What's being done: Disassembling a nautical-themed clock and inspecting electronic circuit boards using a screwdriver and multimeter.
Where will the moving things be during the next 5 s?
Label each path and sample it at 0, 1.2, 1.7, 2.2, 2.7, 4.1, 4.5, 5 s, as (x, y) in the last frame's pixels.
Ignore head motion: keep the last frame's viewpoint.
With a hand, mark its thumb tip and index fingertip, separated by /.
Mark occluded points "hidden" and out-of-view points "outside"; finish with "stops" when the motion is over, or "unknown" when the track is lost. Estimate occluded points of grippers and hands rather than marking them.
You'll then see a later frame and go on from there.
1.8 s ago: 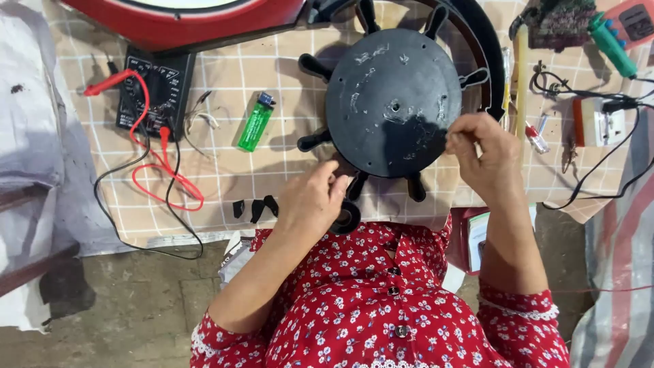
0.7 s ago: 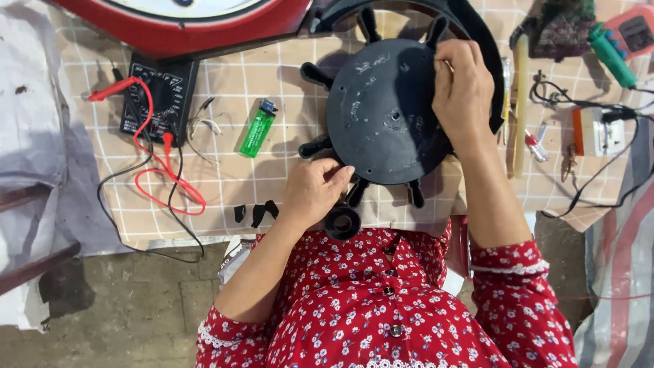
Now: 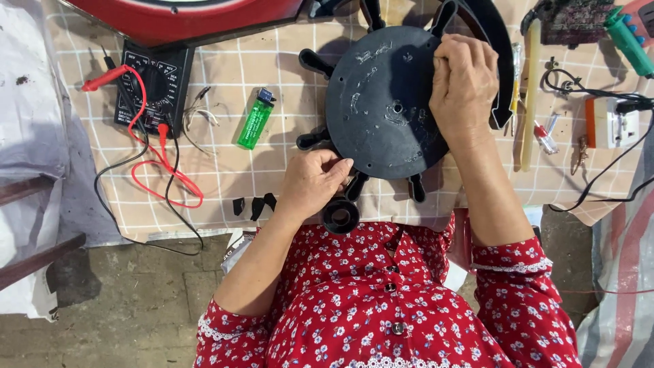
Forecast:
left hand: (351, 159)/(349, 173) (353, 73)/(348, 35) (356, 72)/(350, 51) (359, 74)/(353, 51) (350, 81)/(347, 45) (384, 164)/(378, 163) (387, 165)/(383, 165) (383, 167)/(395, 169)
right hand: (442, 53)/(439, 52) (454, 176)/(460, 144) (449, 185)/(452, 149) (440, 190)/(456, 150) (392, 177)/(387, 170) (474, 183)/(470, 164) (483, 190)/(482, 170) (577, 174)/(581, 154)

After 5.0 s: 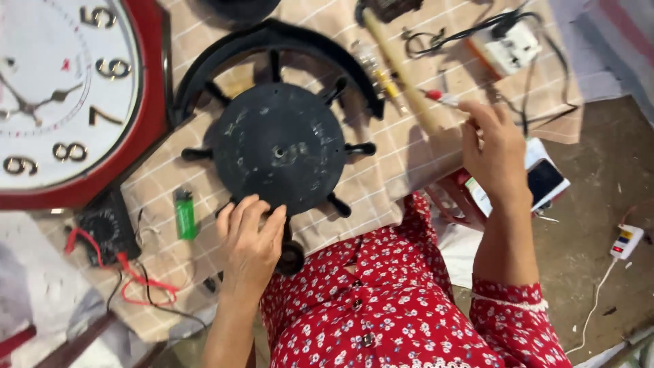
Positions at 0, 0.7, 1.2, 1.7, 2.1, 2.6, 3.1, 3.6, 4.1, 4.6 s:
small screwdriver with clear and red handle: (440, 96) (446, 97) (450, 98) (329, 215) (273, 227) hidden hidden hidden hidden hidden
left hand: (276, 212)/(284, 210) (276, 228)/(274, 218) (256, 241)/(255, 232) (227, 236)/(229, 232) (246, 227)/(245, 224) (267, 229)/(271, 225) (275, 236)/(273, 231) (276, 233)/(274, 238) (270, 237)/(273, 234) (270, 235)/(272, 232)
right hand: (472, 124)/(461, 105) (422, 89)/(417, 92) (461, 106)/(460, 103) (329, 217)/(324, 224) (269, 233)/(272, 231) (255, 241)/(235, 238) (262, 251)/(250, 247) (252, 256)/(243, 254) (259, 252)/(244, 255) (261, 247)/(249, 251)

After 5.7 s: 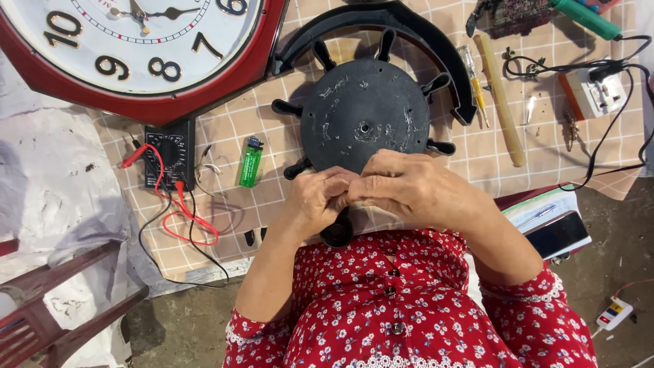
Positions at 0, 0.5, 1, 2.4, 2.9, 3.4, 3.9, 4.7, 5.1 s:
black ship-wheel and anchor clock frame: (365, 126) (365, 126) (365, 126) (365, 124) (357, 119) (371, 135) (372, 138) (342, 143) (357, 134)
left hand: (361, 189)/(355, 195) (353, 189)/(352, 181) (349, 194)/(339, 198) (355, 212)/(334, 193) (322, 212)/(323, 187) (318, 214)/(325, 186) (315, 211)/(323, 181) (293, 194)/(299, 153) (392, 199)/(393, 135)
right hand: (357, 199)/(344, 193) (350, 209)/(311, 210) (337, 185)/(317, 187) (445, 120)/(445, 99) (449, 119)/(447, 97) (439, 120)/(439, 101) (434, 130)/(437, 104) (491, 100)/(484, 98) (483, 113)/(483, 105)

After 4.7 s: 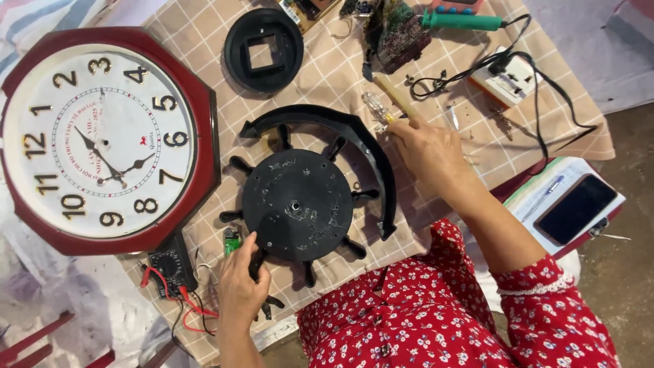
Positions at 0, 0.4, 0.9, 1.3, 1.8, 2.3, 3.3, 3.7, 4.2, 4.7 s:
left hand: (262, 269)/(254, 234) (343, 248)/(316, 197) (337, 245)/(314, 197) (330, 254)/(315, 207) (328, 241)/(321, 221) (338, 225)/(336, 219) (320, 157)/(323, 151) (321, 159)/(322, 148) (317, 165)/(313, 155) (314, 163)/(314, 159)
right hand: (393, 133)/(390, 130) (401, 140)/(399, 133) (387, 172)/(381, 161) (362, 210)/(356, 203) (346, 224)/(342, 215) (344, 231)/(338, 219) (404, 186)/(397, 179) (406, 185)/(397, 178) (397, 160)/(384, 161) (316, 126)/(302, 122)

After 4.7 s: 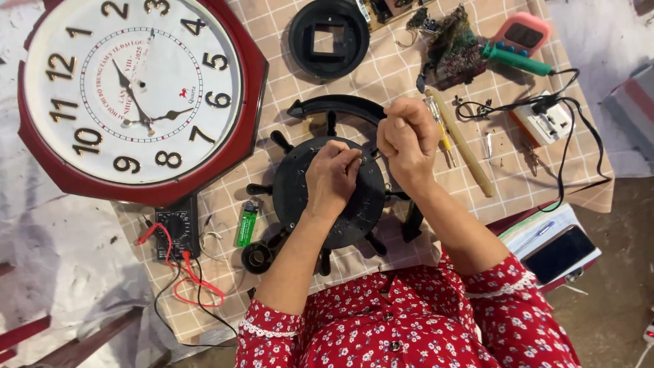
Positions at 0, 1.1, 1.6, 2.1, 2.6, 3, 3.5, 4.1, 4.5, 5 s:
black ship-wheel and anchor clock frame: (329, 192) (329, 192) (329, 192) (329, 192) (329, 192) (329, 192) (329, 192) (327, 194) (333, 190) (344, 189)
small screwdriver with clear and red handle: hidden hidden hidden hidden hidden hidden hidden (449, 225) (438, 192) (431, 184)
left hand: (358, 158)/(359, 154) (372, 156)/(373, 157) (368, 160)/(362, 169) (374, 161)/(372, 165) (371, 164)/(365, 169) (371, 163)/(363, 171) (366, 166)/(367, 169) (372, 167)/(373, 152) (368, 150)/(377, 154) (375, 144)/(383, 156)
right hand: (397, 118)/(386, 111) (360, 153)/(345, 144) (366, 164)/(372, 158) (373, 164)/(365, 161) (375, 164)/(368, 161) (377, 166)/(369, 163) (372, 169)/(374, 164) (448, 196)/(444, 194) (434, 199)/(430, 184) (429, 191)/(424, 173)

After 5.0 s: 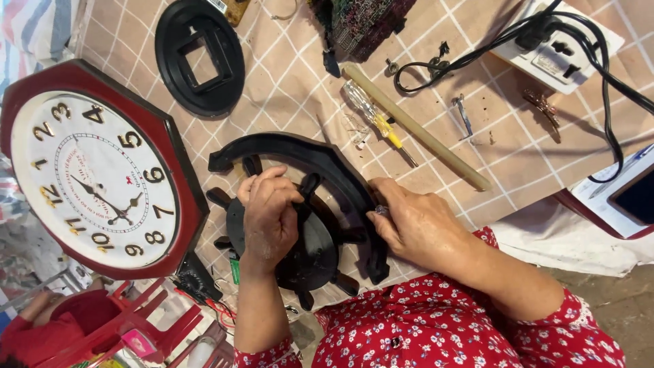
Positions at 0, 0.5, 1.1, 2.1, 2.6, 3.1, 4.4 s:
black ship-wheel and anchor clock frame: (287, 237) (286, 260) (295, 277) (276, 254) (270, 254) (250, 280) (274, 260)
small screwdriver with clear and red handle: (380, 210) (380, 246) (380, 291) (389, 235) (382, 229) hidden (266, 267)
left hand: (284, 195)/(300, 204) (283, 227)/(299, 225) (269, 239)/(288, 256) (271, 209)/(288, 219) (321, 262)/(303, 227) (216, 312)/(218, 300) (283, 298)/(282, 277)
right hand: (374, 224)/(371, 192) (369, 267)/(367, 229) (362, 298)/(356, 248) (378, 238)/(367, 203) (370, 237)/(367, 200) (384, 264)/(374, 240) (255, 274)/(256, 243)

